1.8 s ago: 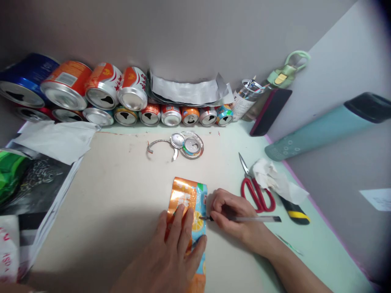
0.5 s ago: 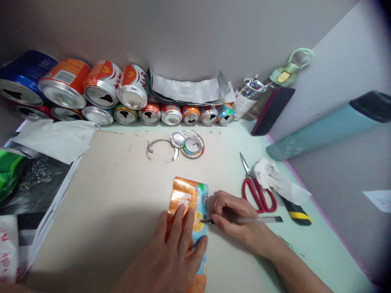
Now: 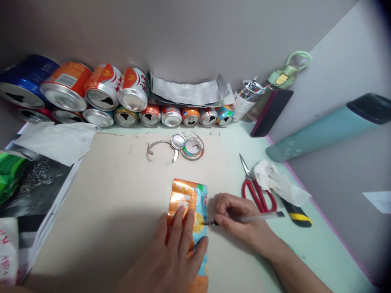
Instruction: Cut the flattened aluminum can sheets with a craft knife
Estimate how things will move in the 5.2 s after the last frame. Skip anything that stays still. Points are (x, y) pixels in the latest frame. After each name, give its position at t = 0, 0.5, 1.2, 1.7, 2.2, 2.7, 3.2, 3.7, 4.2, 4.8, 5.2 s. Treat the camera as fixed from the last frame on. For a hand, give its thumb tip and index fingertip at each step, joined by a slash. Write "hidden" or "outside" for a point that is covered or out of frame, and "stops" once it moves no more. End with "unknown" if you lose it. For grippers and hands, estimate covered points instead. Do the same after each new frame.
translucent pen with black grip: (243, 220) (237, 219) (233, 224) (233, 225) (233, 229) (234, 226) (233, 232) (233, 228) (233, 223) stops
left hand: (195, 263)/(205, 237) (189, 245)/(196, 228) (193, 258)/(198, 228) (195, 260)/(199, 228) (194, 253)/(197, 230) stops
right hand: (211, 213)/(227, 222) (214, 209)/(222, 219) (211, 211)/(220, 224) (210, 212)/(219, 224) (210, 217)/(219, 230) (210, 214)/(219, 228) (209, 218)/(219, 231) (209, 216)/(220, 229) (210, 209)/(219, 223) stops

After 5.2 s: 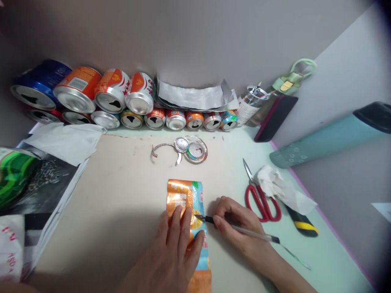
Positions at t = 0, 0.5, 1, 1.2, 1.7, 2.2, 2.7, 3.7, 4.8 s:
left hand: (196, 261)/(200, 234) (195, 268)/(201, 233) (195, 266)/(201, 233) (199, 283)/(202, 233) (197, 274)/(201, 234) (196, 270)/(201, 234) (194, 262)/(202, 233) (196, 268)/(201, 234) (197, 272)/(201, 232)

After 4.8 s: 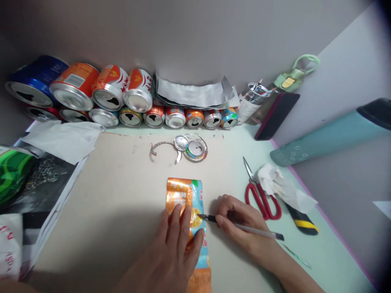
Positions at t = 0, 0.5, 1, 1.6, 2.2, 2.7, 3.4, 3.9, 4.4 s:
flattened orange and blue aluminum can sheet: (188, 227) (189, 227) (189, 227) (189, 227) (187, 226) (189, 220) (182, 230) (163, 252) (159, 232)
translucent pen with black grip: (240, 226) (242, 228) (244, 227) (240, 226) (250, 209) (251, 205) (255, 207) (253, 195) (254, 202)
left hand: (197, 270)/(201, 231) (197, 280)/(201, 231) (196, 282)/(201, 232) (193, 268)/(201, 232) (194, 256)/(201, 230) (191, 247)/(201, 223) (189, 281)/(200, 211) (171, 274)/(191, 243) (192, 252)/(193, 236)
right hand: (216, 213)/(225, 225) (217, 216)/(229, 228) (217, 214)/(228, 226) (215, 213)/(225, 225) (234, 201)/(238, 208) (239, 194)/(240, 203) (242, 195)/(237, 199) (243, 180)/(233, 180) (242, 197)/(235, 191)

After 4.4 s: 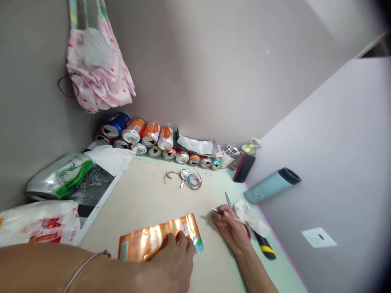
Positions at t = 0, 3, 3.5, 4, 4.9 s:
flattened orange and blue aluminum can sheet: (159, 247) hidden hidden (153, 263) (154, 258)
translucent pen with black grip: (230, 216) (225, 245) stops
right hand: (224, 211)/(220, 211) (203, 236)/(208, 246) stops

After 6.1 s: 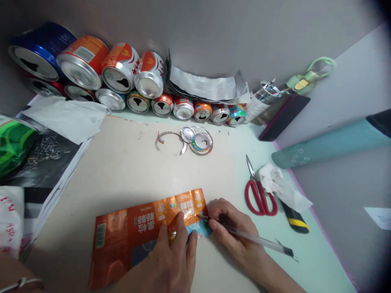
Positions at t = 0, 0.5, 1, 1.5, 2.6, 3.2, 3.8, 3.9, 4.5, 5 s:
flattened orange and blue aluminum can sheet: (150, 236) (150, 237) (150, 236) (150, 236) (147, 236) (148, 236) (149, 236) (150, 236) (156, 228) (156, 227)
translucent pen with black grip: (244, 234) (245, 236) (245, 237) (244, 237) (246, 238) (245, 239) (247, 239) (246, 237) (243, 233) (250, 224)
left hand: (173, 264)/(194, 236) (174, 264)/(195, 235) (173, 264)/(195, 236) (176, 266)/(195, 236) (175, 270)/(193, 237) (174, 271)/(192, 239) (179, 262)/(193, 236) (180, 258)/(194, 235) (182, 261)/(196, 235) (184, 261)/(195, 235)
right hand: (210, 220)/(213, 227) (210, 218)/(215, 229) (210, 220)/(216, 231) (209, 220)/(215, 231) (209, 224)/(217, 234) (210, 225)/(218, 236) (212, 226)/(221, 238) (212, 223)/(221, 236) (211, 218)/(212, 228) (218, 210)/(219, 220)

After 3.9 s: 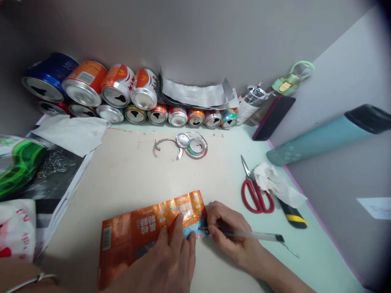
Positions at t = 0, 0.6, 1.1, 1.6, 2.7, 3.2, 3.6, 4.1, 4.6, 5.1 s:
flattened orange and blue aluminum can sheet: (152, 238) (157, 231) stops
translucent pen with black grip: (241, 234) (238, 230) (243, 221) (237, 228) (238, 230) stops
left hand: (181, 258)/(194, 236) (183, 261)/(195, 236) (185, 260)/(195, 236) (186, 262)/(195, 237) (185, 266)/(196, 236) (184, 267)/(195, 237) (183, 267)/(195, 236) (182, 270)/(195, 238) (180, 270)/(194, 239) (186, 264)/(194, 238)
right hand: (209, 223)/(218, 234) (208, 218)/(210, 227) (213, 209)/(215, 220) (206, 216)/(211, 225) (206, 219)/(213, 230) (207, 220)/(215, 231) (208, 221)/(216, 232) stops

